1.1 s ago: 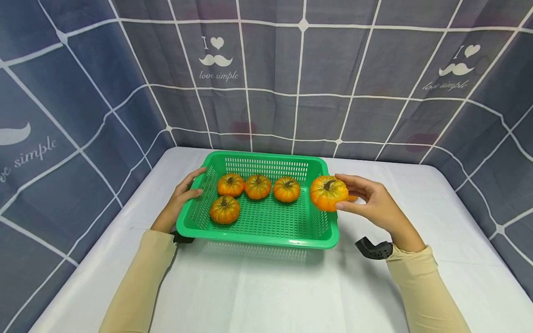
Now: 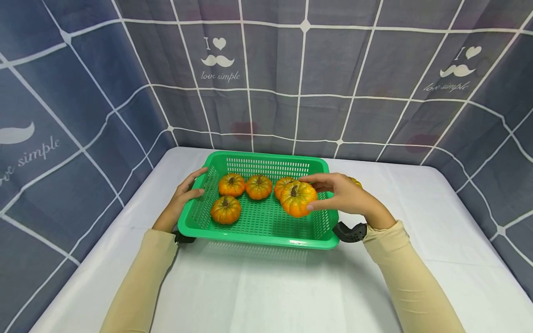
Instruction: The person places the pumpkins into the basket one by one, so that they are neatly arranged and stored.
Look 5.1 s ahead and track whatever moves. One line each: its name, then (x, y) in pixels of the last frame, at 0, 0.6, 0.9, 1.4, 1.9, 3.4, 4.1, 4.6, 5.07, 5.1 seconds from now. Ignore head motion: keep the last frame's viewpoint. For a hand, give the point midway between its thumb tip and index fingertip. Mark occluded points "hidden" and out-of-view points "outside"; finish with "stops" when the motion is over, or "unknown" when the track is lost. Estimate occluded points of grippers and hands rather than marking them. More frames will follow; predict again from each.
small orange pumpkin: (298, 199) (282, 201) (277, 202) (268, 207) (261, 211) (254, 211) stops
right hand: (303, 195) (283, 196) (276, 198) (267, 202) (259, 206) (258, 200) (272, 188) (294, 180) (322, 168) (324, 167)

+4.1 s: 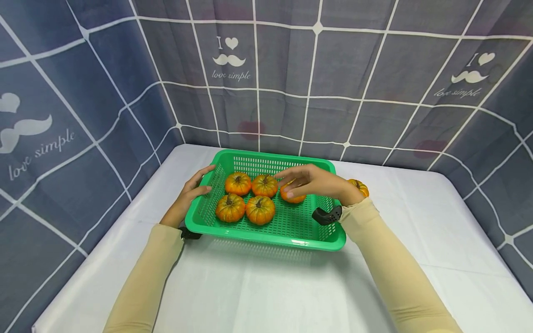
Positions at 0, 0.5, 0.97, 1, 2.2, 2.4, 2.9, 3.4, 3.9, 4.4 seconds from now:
right hand: (280, 188) (302, 180) (331, 169) (333, 168) (367, 180) (366, 184) (362, 189) (360, 191) (363, 190) (368, 184)

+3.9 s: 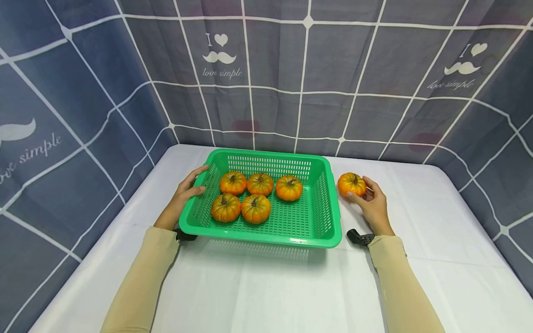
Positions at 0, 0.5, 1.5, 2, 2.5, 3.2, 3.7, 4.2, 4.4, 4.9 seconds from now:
small orange pumpkin: (351, 186) (356, 179) (352, 168) (336, 174) (325, 178) (307, 190) (301, 200) (297, 205) (295, 209) (291, 213)
right hand: (358, 185) (363, 179) (359, 167) (343, 174) (331, 179) (314, 190) (305, 198) (299, 205) (297, 209) (292, 213)

